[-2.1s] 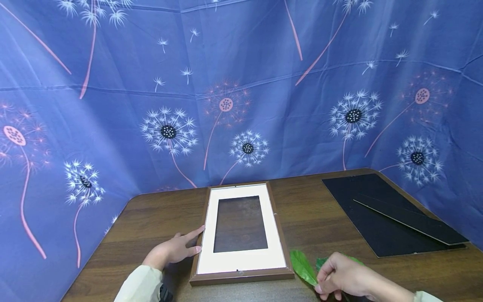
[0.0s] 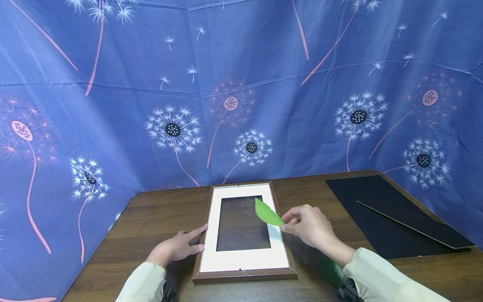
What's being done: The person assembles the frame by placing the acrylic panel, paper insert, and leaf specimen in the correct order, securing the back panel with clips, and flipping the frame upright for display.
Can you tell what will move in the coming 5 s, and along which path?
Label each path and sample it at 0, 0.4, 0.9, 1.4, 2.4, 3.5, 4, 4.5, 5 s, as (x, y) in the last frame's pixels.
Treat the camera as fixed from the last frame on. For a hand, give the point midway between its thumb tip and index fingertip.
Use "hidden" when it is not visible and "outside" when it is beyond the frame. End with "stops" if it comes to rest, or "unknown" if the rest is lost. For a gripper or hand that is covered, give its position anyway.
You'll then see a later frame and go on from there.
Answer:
light green leaf: (268, 214) (258, 210) (245, 211) (235, 212) (229, 214) stops
right hand: (287, 228) (275, 225) (260, 223) (249, 224) (244, 225) (235, 227) (233, 221) (243, 208) (262, 206)

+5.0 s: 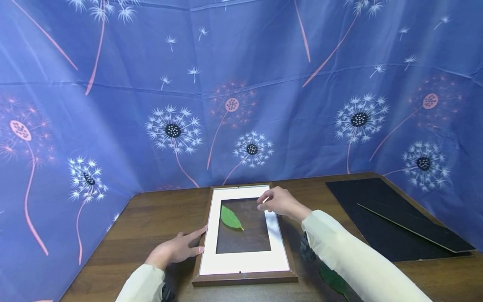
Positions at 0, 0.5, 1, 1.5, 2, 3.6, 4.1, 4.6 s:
right hand: (263, 208) (280, 212) (296, 221) (317, 230) (339, 248) (347, 294) (346, 295) unknown

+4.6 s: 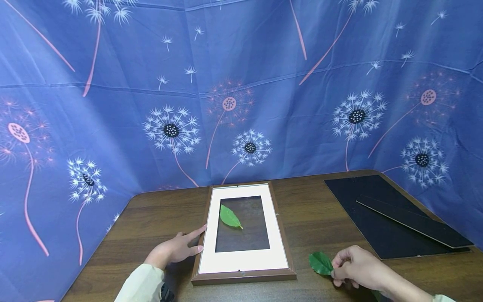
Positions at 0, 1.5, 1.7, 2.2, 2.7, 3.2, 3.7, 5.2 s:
small dark green leaf: hidden (295, 216) (289, 211) (276, 201) (261, 199) (250, 201) (245, 206) (239, 208)

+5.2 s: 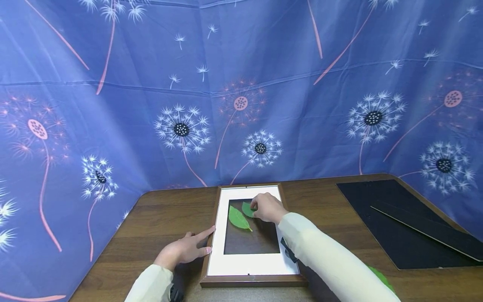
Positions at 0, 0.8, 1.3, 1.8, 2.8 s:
right hand: (256, 214) (266, 206) (279, 206) (299, 207) (358, 227)

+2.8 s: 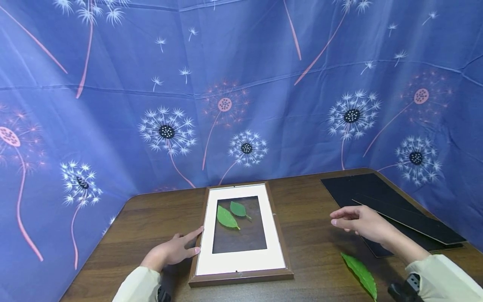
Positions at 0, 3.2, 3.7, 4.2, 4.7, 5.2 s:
long green leaf: (361, 274) hidden hidden hidden (320, 228) (307, 217)

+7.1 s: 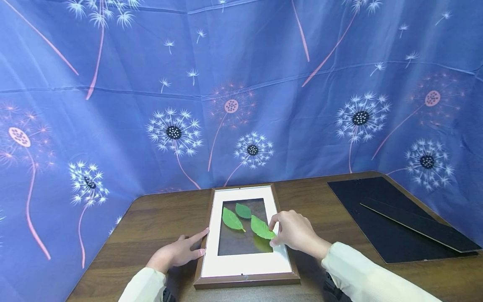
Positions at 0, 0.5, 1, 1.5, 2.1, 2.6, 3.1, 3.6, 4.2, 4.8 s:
long green leaf: (262, 228) (256, 231) stops
right hand: (276, 241) (269, 245) (267, 246) (266, 244) (263, 240) (259, 239) (261, 239) (261, 239) (266, 227) (291, 218)

